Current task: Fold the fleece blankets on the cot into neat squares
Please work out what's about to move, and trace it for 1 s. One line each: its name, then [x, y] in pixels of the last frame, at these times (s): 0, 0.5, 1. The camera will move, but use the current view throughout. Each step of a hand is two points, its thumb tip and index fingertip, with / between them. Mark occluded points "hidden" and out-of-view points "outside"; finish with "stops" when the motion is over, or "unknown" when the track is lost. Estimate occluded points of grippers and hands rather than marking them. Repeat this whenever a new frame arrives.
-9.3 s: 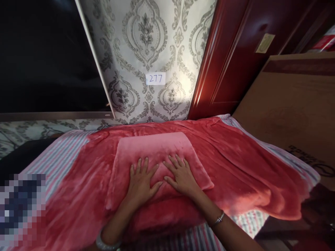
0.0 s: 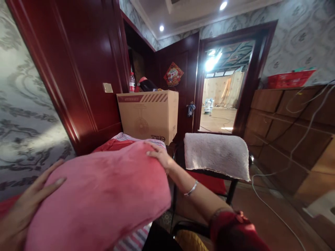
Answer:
folded pink fleece blanket: [105, 195] [206, 131] [217, 147]
left hand: [83, 160]/[76, 152] [173, 115]/[168, 104] [187, 131]/[184, 122]
right hand: [146, 154]/[144, 143] [232, 113]/[230, 103] [238, 131]/[236, 124]

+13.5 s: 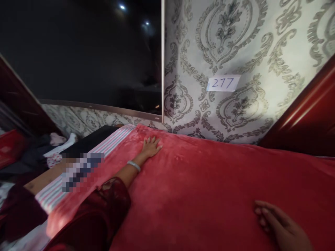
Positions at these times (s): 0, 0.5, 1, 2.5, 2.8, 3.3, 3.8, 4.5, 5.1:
large red fleece blanket: [220, 192] [220, 192] [220, 192] [220, 192] [220, 192] [190, 177] [211, 183] outside outside
left hand: [161, 145]/[159, 139] [146, 169]/[144, 159] [129, 202]/[128, 184] [223, 198]/[229, 186] [223, 195]/[228, 183] [221, 193]/[224, 181] [220, 194]/[224, 182] [221, 195]/[223, 182] [220, 191]/[218, 174]
right hand: [261, 208]/[255, 204] [262, 213]/[256, 205] [259, 209]/[254, 201] [246, 198]/[244, 182] [310, 223]/[295, 203] unknown

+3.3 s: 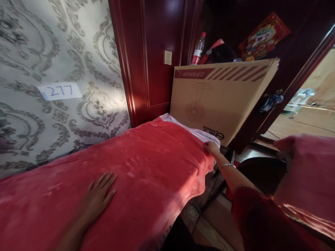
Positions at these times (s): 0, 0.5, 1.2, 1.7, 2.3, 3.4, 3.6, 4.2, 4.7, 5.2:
large red fleece blanket: [102, 199] [105, 189] [110, 176] [110, 176] [110, 176] [119, 161] [120, 157] [120, 158] [118, 168] [118, 167]
left hand: [113, 189]/[116, 177] [113, 190]/[116, 178] [114, 191]/[115, 178] [111, 189]/[109, 177] [139, 168]/[136, 159] [153, 159]/[151, 150] unknown
right hand: [205, 146]/[202, 147] [211, 137]/[211, 139] [183, 142]/[182, 136] [176, 148]/[176, 143] [177, 149]/[176, 143] [159, 123]/[161, 122] [161, 121]/[160, 119] [162, 118]/[162, 115] [168, 122]/[169, 122] [158, 135]/[158, 134]

